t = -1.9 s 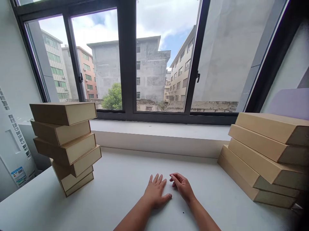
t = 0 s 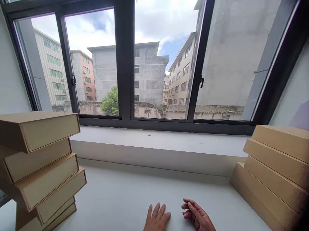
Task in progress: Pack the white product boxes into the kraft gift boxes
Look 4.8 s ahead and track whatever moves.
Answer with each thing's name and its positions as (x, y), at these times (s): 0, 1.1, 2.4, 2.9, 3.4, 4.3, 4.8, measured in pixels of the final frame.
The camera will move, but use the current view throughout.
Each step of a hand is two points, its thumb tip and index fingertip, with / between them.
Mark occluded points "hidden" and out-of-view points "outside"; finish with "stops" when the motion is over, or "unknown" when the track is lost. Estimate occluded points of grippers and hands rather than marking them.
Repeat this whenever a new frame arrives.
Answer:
left hand: (170, 226)/(170, 214) outside/(172, 214) outside/(171, 215) outside/(171, 215) unknown
right hand: (189, 202)/(183, 201) (188, 203)/(182, 203) (186, 204)/(181, 204) (185, 205)/(181, 205) (184, 205)/(179, 205) (182, 208)/(177, 204) (182, 208)/(177, 206)

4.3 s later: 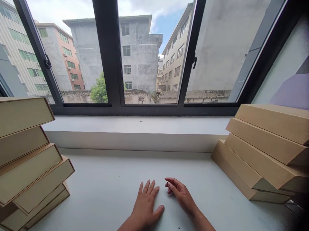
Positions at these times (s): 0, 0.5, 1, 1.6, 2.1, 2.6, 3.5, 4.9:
right hand: (168, 182)/(164, 179) (168, 182)/(164, 181) (165, 189)/(163, 183) (166, 198)/(161, 185) (165, 200)/(161, 186) (164, 202)/(161, 183) (161, 202)/(159, 186) (163, 203)/(159, 189)

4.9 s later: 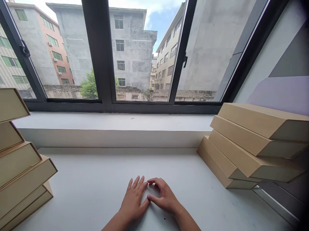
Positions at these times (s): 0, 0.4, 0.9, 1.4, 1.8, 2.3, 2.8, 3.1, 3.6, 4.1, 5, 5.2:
right hand: (151, 197)/(148, 184) (151, 197)/(148, 183) (151, 196)/(148, 183) (151, 194)/(149, 182) (152, 188)/(150, 180) (154, 185)/(151, 180) (155, 184)/(152, 179) (155, 184)/(152, 180) (155, 184)/(152, 180) (155, 184)/(152, 180) stops

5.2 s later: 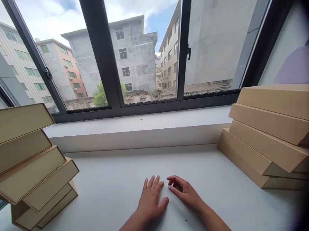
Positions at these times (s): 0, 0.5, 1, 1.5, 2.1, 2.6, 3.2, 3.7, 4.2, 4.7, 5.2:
right hand: (169, 185)/(166, 181) (168, 187)/(166, 182) (169, 184)/(166, 179) (169, 183)/(167, 179) (174, 178)/(172, 174) (171, 181)/(170, 178) (171, 181)/(170, 177) (182, 172)/(180, 169) (185, 171)/(183, 168) (182, 172)/(179, 169) (179, 173)/(177, 171)

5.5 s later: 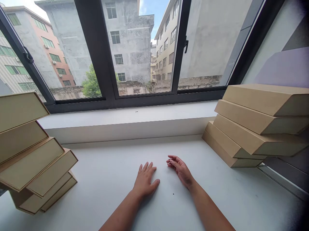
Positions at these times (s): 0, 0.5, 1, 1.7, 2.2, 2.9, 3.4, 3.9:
right hand: (171, 159)/(169, 157) (170, 160)/(169, 156) (169, 161)/(167, 158) (167, 162)/(165, 159) (167, 163)/(165, 160) (166, 164)/(164, 161) (165, 164)/(163, 161) (164, 166)/(164, 163)

